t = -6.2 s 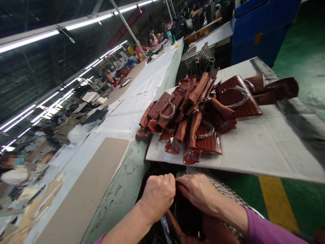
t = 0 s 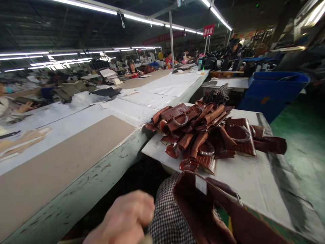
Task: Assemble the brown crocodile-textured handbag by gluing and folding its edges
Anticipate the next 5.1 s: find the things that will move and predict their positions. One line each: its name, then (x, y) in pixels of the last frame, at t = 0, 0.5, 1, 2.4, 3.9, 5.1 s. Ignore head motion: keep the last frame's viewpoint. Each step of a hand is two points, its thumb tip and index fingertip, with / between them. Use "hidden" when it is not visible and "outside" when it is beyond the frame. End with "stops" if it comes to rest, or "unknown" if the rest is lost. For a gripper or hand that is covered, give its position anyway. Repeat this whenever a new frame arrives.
brown crocodile-textured handbag: hidden (199, 211) (165, 207) (203, 180) (196, 184) (194, 186)

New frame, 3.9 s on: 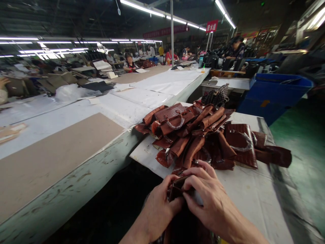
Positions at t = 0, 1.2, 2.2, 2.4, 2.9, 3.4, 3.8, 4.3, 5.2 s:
brown crocodile-textured handbag: (187, 222) (184, 224) (187, 225) (187, 227) (180, 233) (181, 231) (184, 229) (183, 230) (182, 224)
left hand: (184, 201)/(184, 183) (178, 198)/(182, 175) (180, 203)/(182, 177) (177, 214)/(183, 178) (175, 216)/(177, 181) (175, 204)/(176, 182) (173, 200)/(175, 183) (170, 197)/(177, 186) (169, 192)/(179, 196)
right hand: (190, 191)/(187, 194) (184, 183)/(184, 187) (182, 182)/(183, 187) (185, 186)/(187, 192) (195, 211)/(198, 216) (184, 187)/(185, 191) (181, 183)/(182, 188) (180, 183)/(180, 188) (178, 182)/(179, 187)

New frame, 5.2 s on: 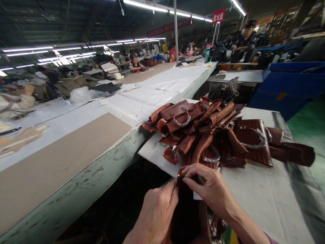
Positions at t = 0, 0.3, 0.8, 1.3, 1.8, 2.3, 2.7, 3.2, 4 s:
brown crocodile-textured handbag: (190, 218) (191, 218) (190, 218) (191, 215) (190, 212) (193, 210) (195, 213) stops
left hand: (177, 187)/(187, 191) (178, 187)/(186, 185) (179, 190)/(184, 181) (178, 187)/(187, 191) (181, 181)/(189, 178) (181, 181)/(186, 185) (181, 181)/(187, 185) stops
right hand: (186, 178)/(186, 183) (186, 179)/(188, 184) (190, 182)/(190, 186) (187, 178)/(187, 183) (188, 178)/(188, 182) (191, 185)/(190, 183) (196, 182)/(196, 183) (196, 183)/(190, 185) (201, 177)/(205, 185)

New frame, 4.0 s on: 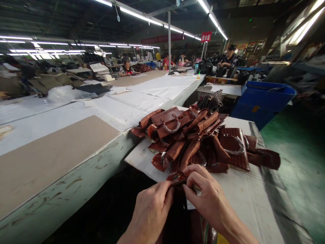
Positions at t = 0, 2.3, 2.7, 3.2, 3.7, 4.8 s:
brown crocodile-textured handbag: (183, 221) (198, 204) (197, 219) (193, 219) (195, 216) (199, 221)
right hand: (188, 184)/(192, 192) (209, 207)/(202, 185) (203, 199)/(201, 188) (202, 197)/(194, 187) (200, 193)/(192, 183) (204, 189)/(197, 189)

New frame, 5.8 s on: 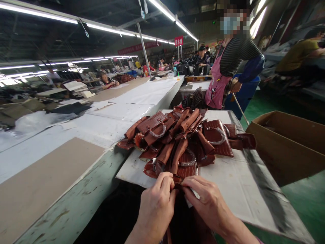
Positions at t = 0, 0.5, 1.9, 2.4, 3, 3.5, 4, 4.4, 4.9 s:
left hand: (170, 189)/(174, 190) (174, 189)/(180, 194) (179, 186)/(181, 192) (177, 187)/(180, 192) (166, 196)/(171, 193) (171, 190)/(174, 198) (174, 187)/(173, 190) (174, 186)/(181, 187) (175, 183)/(177, 190)
right hand: (186, 188)/(181, 190) (188, 187)/(183, 189) (187, 189)/(184, 194) (186, 187)/(188, 197) (182, 188)/(182, 195) (184, 189)/(183, 195) (185, 188)/(185, 192) (183, 187)/(182, 190) (182, 187)/(182, 191)

